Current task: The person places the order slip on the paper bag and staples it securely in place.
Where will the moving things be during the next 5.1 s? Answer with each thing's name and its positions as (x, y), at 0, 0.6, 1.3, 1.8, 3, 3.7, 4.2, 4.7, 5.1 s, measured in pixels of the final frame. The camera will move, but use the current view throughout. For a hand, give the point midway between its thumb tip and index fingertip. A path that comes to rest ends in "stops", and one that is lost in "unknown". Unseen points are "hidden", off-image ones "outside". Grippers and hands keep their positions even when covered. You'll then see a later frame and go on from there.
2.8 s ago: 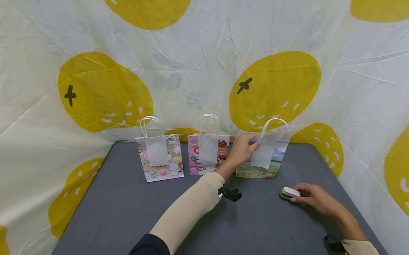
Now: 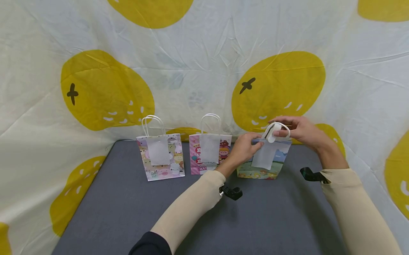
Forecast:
small white and black stapler: (272, 132) (272, 140) stops
right hand: (278, 128) (277, 135) (281, 139) (272, 145) stops

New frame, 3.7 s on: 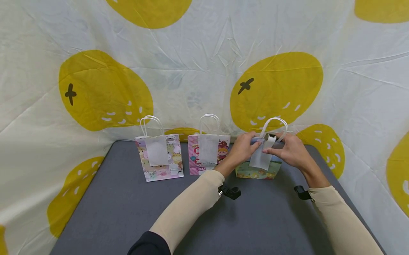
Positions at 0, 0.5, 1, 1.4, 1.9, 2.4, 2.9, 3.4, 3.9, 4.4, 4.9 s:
small white and black stapler: (270, 142) (270, 143) (269, 142) (269, 141) (273, 135) (284, 131) (288, 132) (303, 131) (302, 148) (289, 173) (287, 189)
right hand: (270, 146) (271, 146) (270, 145) (271, 144) (275, 134) (283, 131) (287, 132) (303, 133) (305, 151) (294, 174) (291, 190)

